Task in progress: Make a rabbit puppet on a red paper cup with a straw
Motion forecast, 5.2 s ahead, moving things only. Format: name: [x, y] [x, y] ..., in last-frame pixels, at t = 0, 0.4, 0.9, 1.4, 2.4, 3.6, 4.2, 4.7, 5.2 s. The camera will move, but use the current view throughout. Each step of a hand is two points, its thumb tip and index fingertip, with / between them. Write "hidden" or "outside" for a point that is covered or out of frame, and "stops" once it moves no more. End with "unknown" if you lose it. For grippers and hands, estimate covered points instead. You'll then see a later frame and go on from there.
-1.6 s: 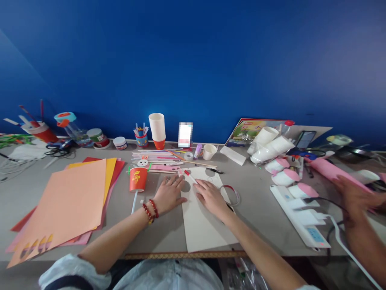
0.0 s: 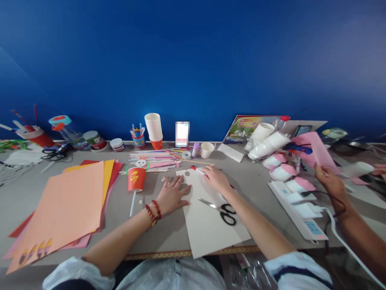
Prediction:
white paper sheet with round holes: [210, 213] [210, 213] [210, 213] [203, 213] [213, 202] [183, 198] [181, 200] [179, 201] [177, 202]
black-handled scissors: [220, 209] [220, 209] [226, 182] [235, 184] hidden [234, 189] [221, 191] stops
white marker with red cap: [199, 170] [205, 164] stops
thin white tape roll: [233, 187] [236, 183] [240, 178] stops
left hand: [189, 202]/[191, 186] [183, 204]/[186, 186] [180, 204]/[184, 187] [181, 206]/[184, 187] [182, 194]/[181, 179] [166, 183]/[167, 181] [163, 184]/[164, 182] stops
right hand: [206, 174]/[202, 172] [205, 190]/[203, 183] [225, 185]/[220, 180] [207, 176]/[208, 171] [231, 175]/[231, 169] [237, 193]/[237, 193] [222, 201]/[219, 201] [221, 200]/[224, 202] [221, 201]/[227, 205]

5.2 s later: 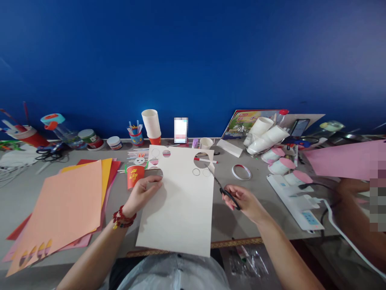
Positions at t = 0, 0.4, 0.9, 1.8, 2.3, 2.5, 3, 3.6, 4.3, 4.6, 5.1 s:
white paper sheet with round holes: [178, 200] [177, 201] [175, 201] [171, 203] [169, 204] [169, 204] [171, 205] [174, 204] [175, 195] [176, 197] [176, 198]
black-handled scissors: [222, 189] [221, 189] [222, 189] [222, 198] [221, 199] [221, 198] [220, 197] [215, 193] [233, 190] [228, 191] [226, 189]
right hand: [222, 197]/[228, 200] [222, 196]/[226, 201] [223, 197]/[226, 201] [224, 209]/[231, 206] [225, 211]/[230, 206] [224, 211]/[231, 205] [221, 209]/[230, 204] [214, 205]/[225, 200] [234, 202]/[243, 195] [230, 204]/[237, 198] [228, 200]/[238, 195]

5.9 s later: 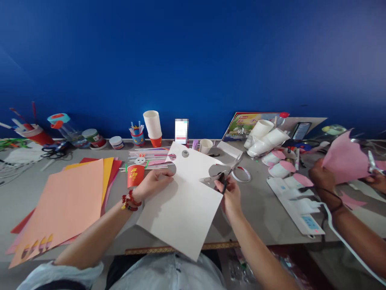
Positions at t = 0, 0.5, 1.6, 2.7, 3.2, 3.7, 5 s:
white paper sheet with round holes: [182, 200] [182, 196] [184, 207] [198, 201] stops
black-handled scissors: [228, 174] [231, 174] [272, 189] [206, 182] [188, 197] [187, 197] [190, 200]
small white paper piece with drawn circles: hidden hidden [247, 178] [181, 183] [175, 181] stops
left hand: [173, 177]/[174, 178] [168, 178]/[167, 177] [170, 181]/[169, 184] [182, 185]/[184, 186] [175, 181]/[175, 183] stops
right hand: [213, 180]/[218, 178] [220, 181]/[220, 177] [250, 182]/[260, 186] [193, 186]/[199, 186] [184, 204]/[186, 207] [183, 203]/[189, 210] [186, 207]/[195, 212]

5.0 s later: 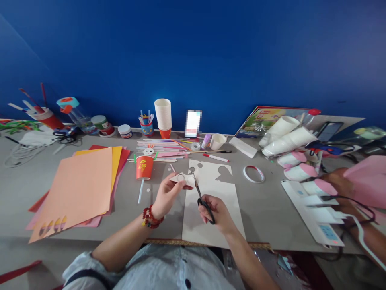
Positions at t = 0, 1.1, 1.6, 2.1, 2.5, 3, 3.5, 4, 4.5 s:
right hand: [197, 206]/[205, 210] [202, 210]/[208, 214] [202, 212]/[208, 216] [203, 214]/[210, 215] [205, 212]/[210, 216] [205, 213]/[210, 217] [205, 212]/[210, 217] [204, 213]/[211, 217] [200, 211]/[211, 214]

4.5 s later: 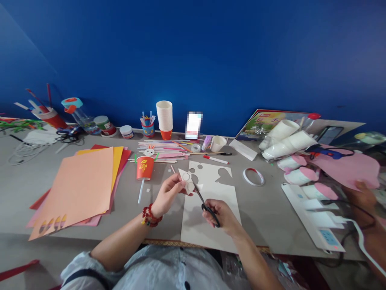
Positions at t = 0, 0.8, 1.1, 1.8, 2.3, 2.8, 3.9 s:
left hand: [185, 181]/[185, 185] [187, 183]/[189, 191] [189, 184]/[189, 192] [188, 184]/[187, 191] [186, 182]/[184, 191] [189, 184]/[193, 189] [189, 184]/[189, 192]

